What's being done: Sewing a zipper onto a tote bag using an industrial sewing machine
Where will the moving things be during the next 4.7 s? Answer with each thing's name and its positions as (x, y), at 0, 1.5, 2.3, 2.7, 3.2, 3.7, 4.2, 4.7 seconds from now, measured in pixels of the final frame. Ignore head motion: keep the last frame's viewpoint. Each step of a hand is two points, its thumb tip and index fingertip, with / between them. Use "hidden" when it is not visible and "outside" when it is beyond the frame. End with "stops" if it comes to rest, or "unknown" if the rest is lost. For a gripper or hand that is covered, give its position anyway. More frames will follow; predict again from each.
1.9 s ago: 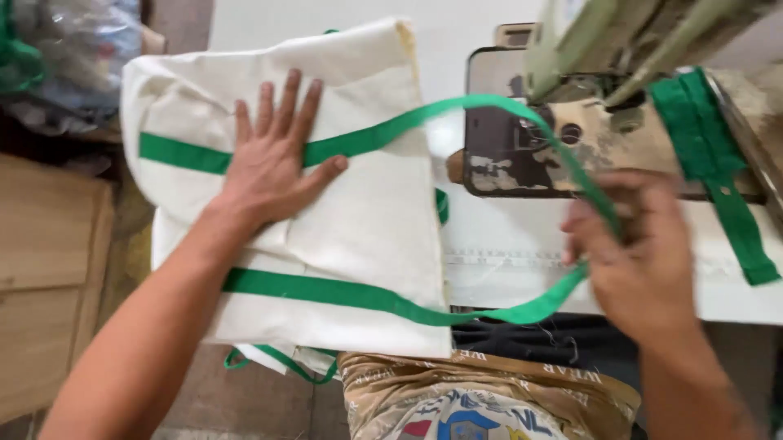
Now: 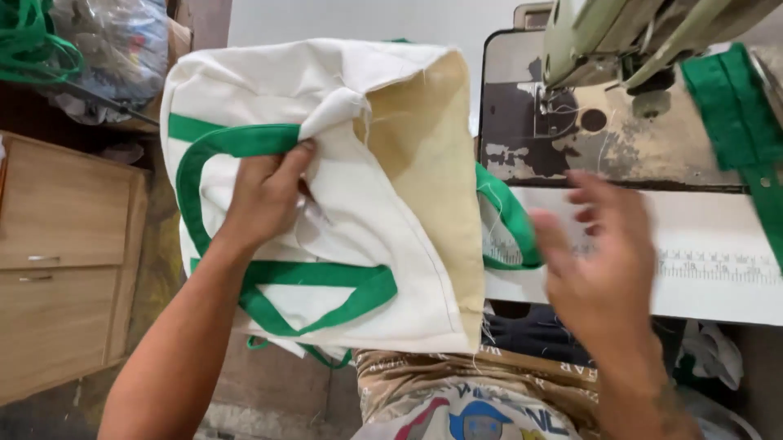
white tote bag with green handles: (324, 202) (302, 193) (399, 202) (415, 207) (401, 207) (424, 203) (389, 211) (377, 205)
left hand: (301, 146)/(306, 194) (436, 161)/(445, 96) (438, 113)/(516, 71) (499, 100)/(515, 94) (503, 104)/(547, 64) (511, 132)/(530, 69) (439, 118)/(484, 87) (458, 103)/(495, 84)
right hand: (562, 215)/(592, 181) (514, 194)/(529, 156) (505, 258)/(505, 196) (519, 213)/(535, 155) (548, 171)/(602, 151) (526, 214)/(568, 138) (472, 225)/(509, 138) (480, 257)/(532, 234)

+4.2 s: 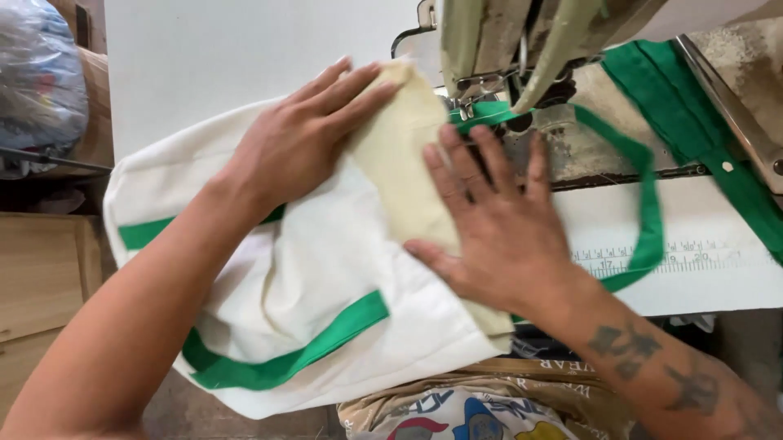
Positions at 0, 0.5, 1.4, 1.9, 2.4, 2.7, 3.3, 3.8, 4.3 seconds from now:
white tote bag with green handles: (312, 244) (299, 238) (308, 247) (289, 242) (265, 255) (270, 263) (297, 266) (295, 255) (298, 263)
left hand: (353, 127)/(394, 87) (372, 106)/(409, 78) (372, 115)/(395, 122) (377, 103)/(370, 127) (334, 151)/(354, 150) (346, 162)/(365, 159) (409, 132)/(395, 136) (402, 153)/(399, 146) (406, 153)/(422, 135)
right hand: (408, 243)/(428, 143) (419, 279)/(471, 243) (425, 323)/(414, 296) (386, 326)/(379, 317) (365, 329)/(365, 318) (398, 342)/(385, 316) (459, 319)/(444, 279) (429, 334)/(423, 305) (447, 328)/(438, 305)

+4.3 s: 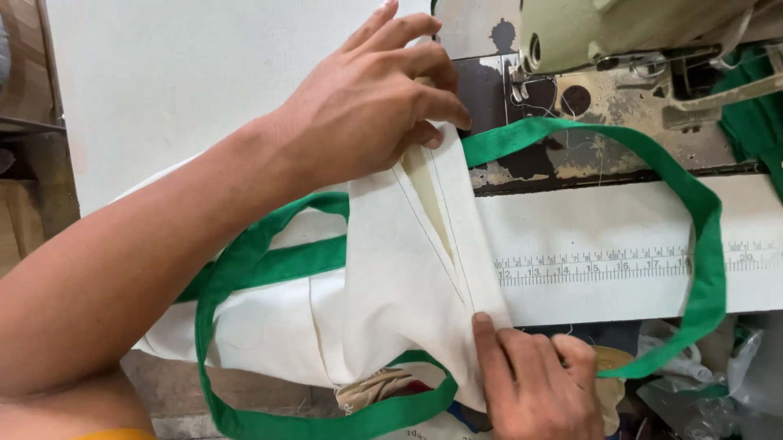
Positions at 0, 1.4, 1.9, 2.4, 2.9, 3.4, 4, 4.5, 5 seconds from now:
white tote bag with green handles: (324, 263) (292, 248) (300, 248) (289, 256) (298, 280) (283, 271) (280, 274) (300, 252) (332, 262)
left hand: (450, 137)/(470, 116) (411, 106)/(405, 111) (436, 113)/(431, 116) (409, 146)/(430, 133) (428, 206)/(351, 202) (430, 341)/(441, 325) (421, 224)/(363, 137) (473, 262)/(438, 137) (479, 156)/(510, 92)
right hand: (494, 335)/(485, 310) (467, 297)/(440, 255) (468, 279)/(494, 274) (451, 288)/(443, 276) (433, 298)/(438, 260) (434, 268)/(416, 181) (426, 265)/(406, 184) (462, 281)/(463, 181) (469, 289)/(470, 195)

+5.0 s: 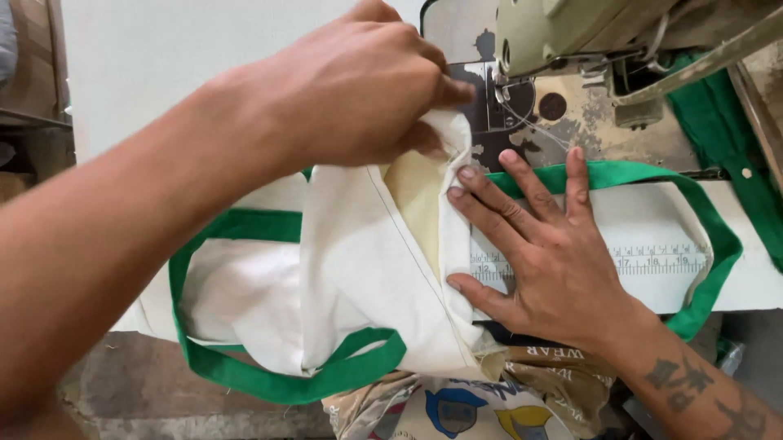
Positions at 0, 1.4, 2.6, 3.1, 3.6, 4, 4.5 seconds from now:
white tote bag with green handles: (318, 251) (320, 233) (300, 228) (290, 245) (339, 208) (358, 204) (376, 204)
left hand: (457, 156)/(486, 98) (474, 137)/(451, 139) (450, 234)/(453, 144) (446, 231)/(408, 109) (476, 181)/(459, 56) (501, 158)/outside (513, 177)/(478, 1)
right hand: (448, 282)/(449, 192) (453, 278)/(454, 193) (521, 148)/(544, 106) (458, 260)/(458, 191) (475, 237)/(480, 153) (496, 214)/(503, 129) (523, 227)/(547, 140)

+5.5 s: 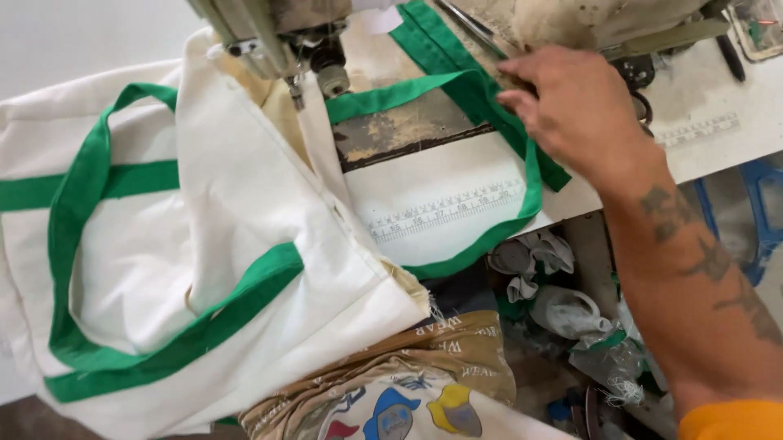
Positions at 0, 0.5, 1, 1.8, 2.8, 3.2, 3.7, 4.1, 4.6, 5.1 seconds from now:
white tote bag with green handles: (190, 238) (159, 262) (152, 267) (100, 323) (171, 238) (166, 219) (156, 218) (155, 215) (155, 213) (149, 209)
green zipper strip: (471, 79) (507, 86) (713, 339) (373, 237) (311, 221) (302, 210) (284, 217) (296, 220) (300, 217) (307, 217)
left hand: (410, 439)/(427, 382) (387, 407)/(396, 384) (348, 324)/(295, 269) (332, 259)/(325, 219) (204, 112)/(218, 111) (285, 182)/(272, 141) (283, 197)/(272, 148) (298, 205)/(283, 141) (300, 201)/(281, 132) (305, 192)/(281, 126)
right hand: (504, 88)/(507, 70) (555, 127)/(560, 123) (699, 153)/(697, 135) (386, 237)/(379, 202) (336, 174)/(281, 165) (325, 190)/(291, 139) (315, 198)/(294, 146) (317, 189)/(314, 148) (321, 195)/(335, 192) (330, 173)/(331, 165)

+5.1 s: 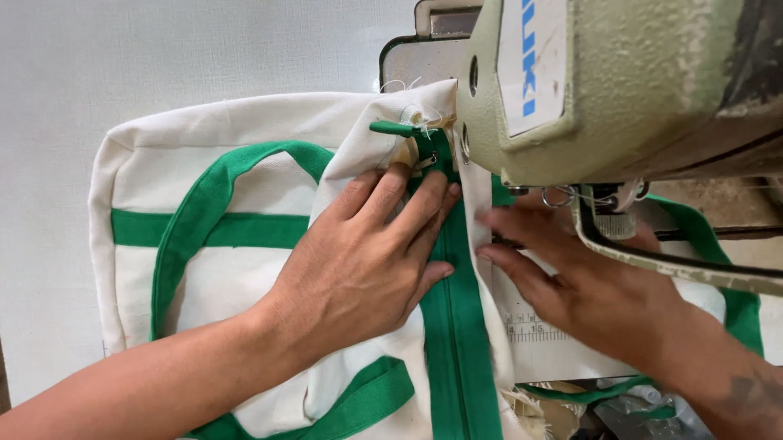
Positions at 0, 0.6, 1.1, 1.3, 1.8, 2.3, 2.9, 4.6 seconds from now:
white tote bag with green handles: (294, 275) (303, 277) (301, 272) (303, 277) (301, 274) (309, 258) (307, 274) (296, 299)
left hand: (457, 268)/(451, 183) (465, 267)/(451, 192) (461, 266)/(461, 192) (462, 271)/(463, 194) (453, 268)/(454, 197) (460, 252)/(462, 179) (461, 253)/(466, 179) (455, 246)/(465, 180)
right hand: (505, 266)/(501, 249) (473, 268)/(472, 198) (532, 263)/(550, 206) (548, 262)/(558, 227) (476, 261)/(477, 204) (506, 250)/(465, 225) (484, 247)/(489, 185) (625, 115)/(549, 101)

